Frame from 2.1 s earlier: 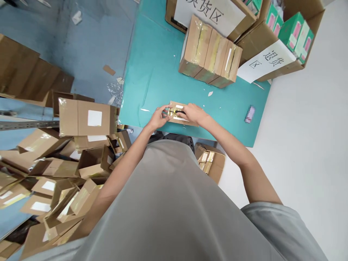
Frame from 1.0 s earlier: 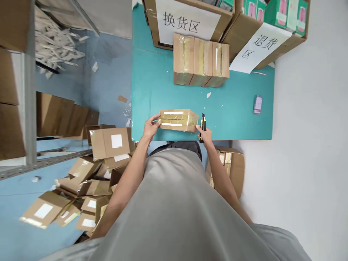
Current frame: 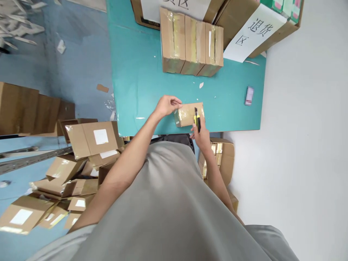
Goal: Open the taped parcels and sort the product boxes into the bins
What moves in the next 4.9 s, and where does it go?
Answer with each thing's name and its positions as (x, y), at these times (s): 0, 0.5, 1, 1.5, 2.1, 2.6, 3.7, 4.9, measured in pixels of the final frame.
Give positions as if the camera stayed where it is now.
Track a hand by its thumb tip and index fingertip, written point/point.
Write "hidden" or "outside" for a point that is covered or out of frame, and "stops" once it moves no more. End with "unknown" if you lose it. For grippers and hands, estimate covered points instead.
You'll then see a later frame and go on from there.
black and yellow utility knife: (197, 120) (183, 120) (180, 122) (181, 125) (185, 136) (206, 119) (205, 126) (205, 125)
left hand: (183, 107)/(181, 104) (183, 108)/(180, 105) (184, 107)/(179, 105) (182, 109)/(179, 107) (181, 107)/(179, 106) (180, 120)/(177, 106) (183, 118)/(184, 103) (199, 129)/(204, 122)
right hand: (194, 123)/(199, 114) (182, 125)/(186, 114) (182, 127)/(184, 116) (184, 134)/(185, 120) (187, 142)/(186, 130) (203, 120)/(202, 124) (202, 126)/(200, 129) (204, 131)/(208, 124)

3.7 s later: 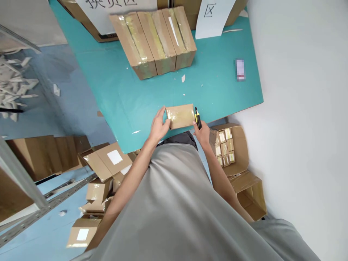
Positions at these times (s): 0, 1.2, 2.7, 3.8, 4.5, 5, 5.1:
small taped cardboard parcel: (181, 116) (181, 114) (161, 119) (171, 121) stops
black and yellow utility knife: (198, 119) (196, 119) (190, 119) (193, 116) (166, 124) (161, 124) (161, 123)
left hand: (172, 120)/(168, 104) (190, 125)/(194, 116) (156, 129)/(151, 118) (162, 130)/(154, 121) unknown
right hand: (194, 120)/(194, 124) (196, 126)/(199, 116) (187, 113)/(184, 117) (191, 116)/(190, 116) (169, 125)/(167, 124) (160, 124)/(163, 125) (161, 125)/(163, 124)

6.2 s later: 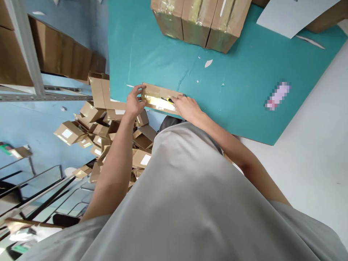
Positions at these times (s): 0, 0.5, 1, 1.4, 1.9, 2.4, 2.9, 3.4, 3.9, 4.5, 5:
small taped cardboard parcel: (162, 100) (159, 99) (162, 100) (166, 101) (171, 103) (155, 101) (183, 100) stops
black and yellow utility knife: (170, 100) (159, 97) (175, 103) (188, 108) (199, 116) (180, 112) (201, 95) (198, 100) (169, 112) (164, 109) (170, 120)
left hand: (150, 99)/(147, 89) (149, 99)/(147, 87) (149, 98)/(147, 88) (155, 93)/(150, 88) (155, 87)/(156, 88) (136, 81)/(138, 85) (168, 98)/(174, 90) (166, 98)/(170, 95) (167, 96)/(168, 93) (165, 96)/(169, 93) (165, 93)/(168, 91)
right hand: (176, 104)/(171, 101) (162, 100)/(162, 98) (179, 112)/(182, 110) (195, 113)/(190, 108) (204, 122)/(201, 117) (168, 104)/(178, 112) (191, 97)/(195, 104) (184, 99)/(195, 101) (166, 114)/(173, 106) (162, 113)/(170, 106) (167, 122)/(172, 117)

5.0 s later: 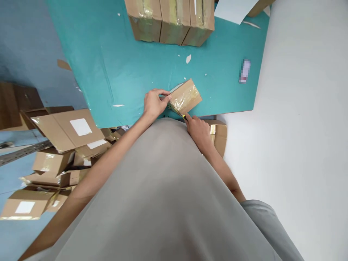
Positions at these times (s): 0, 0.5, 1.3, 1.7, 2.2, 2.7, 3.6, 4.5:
small taped cardboard parcel: (185, 98) (183, 95) (182, 94) (182, 97) (185, 91) stops
black and yellow utility knife: (185, 118) (202, 96) (200, 95) (201, 97) (204, 98) (201, 97) (208, 102) (202, 94)
left hand: (169, 96)/(169, 94) (171, 96)/(170, 83) (173, 94)/(170, 80) (166, 96)/(169, 85) (195, 105)/(201, 91) (193, 105)/(200, 90) (190, 107)/(197, 92) (191, 105)/(195, 92)
right hand: (186, 120)/(185, 115) (196, 96)/(198, 97) (195, 97)/(195, 99) (196, 98)/(196, 101) (201, 98)/(199, 96) (201, 99)/(200, 93) (208, 103)/(206, 97) (201, 98)/(200, 89)

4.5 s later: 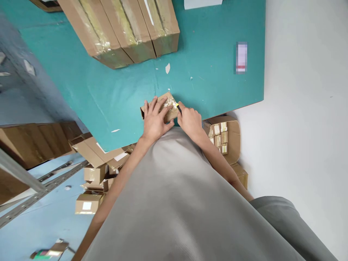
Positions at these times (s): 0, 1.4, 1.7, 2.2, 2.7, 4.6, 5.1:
small taped cardboard parcel: (161, 109) (160, 109) (162, 109) (162, 110) (161, 109) (160, 105) (157, 102)
black and yellow utility knife: (179, 109) (177, 104) (182, 110) (194, 88) (195, 93) stops
left hand: (173, 121)/(174, 106) (177, 118)/(173, 103) (176, 118)/(172, 105) (175, 121)/(174, 107) (175, 118)/(173, 105) (147, 113)/(145, 117) (149, 116)/(149, 111)
right hand: (180, 112)/(180, 101) (178, 109)/(176, 100) (185, 114)/(184, 112) (193, 95)/(193, 86) (175, 99)/(162, 89) (174, 98)/(173, 89) (168, 89)/(166, 85)

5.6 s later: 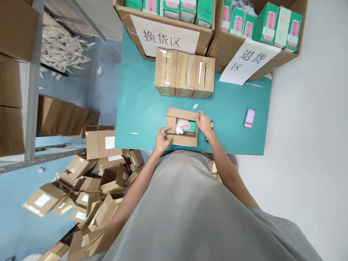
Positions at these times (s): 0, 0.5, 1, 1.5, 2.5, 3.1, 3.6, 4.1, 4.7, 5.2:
crumpled white packing paper: (179, 128) (179, 128) (177, 125) (184, 130) (144, 119) (154, 123) (156, 125) stops
green and pink product box: (188, 126) (188, 126) (188, 126) (188, 126) (188, 126) (181, 126) (182, 127) (184, 125) stops
left hand: (169, 139)/(170, 128) (171, 138)/(176, 127) (178, 130)/(173, 119) (180, 127)/(183, 126) (149, 123)/(155, 118) (159, 128)/(158, 118) (174, 128)/(179, 121) (174, 127)/(178, 118) (174, 124)/(179, 120) (168, 130)/(178, 119)
right hand: (196, 115)/(198, 113) (194, 122)/(195, 116) (193, 127)/(194, 116) (193, 129)/(193, 118) (161, 121)/(157, 113) (184, 130)/(185, 125) (183, 128)/(182, 126) (190, 126)/(187, 122) (192, 128)/(190, 123) (196, 132)/(192, 119)

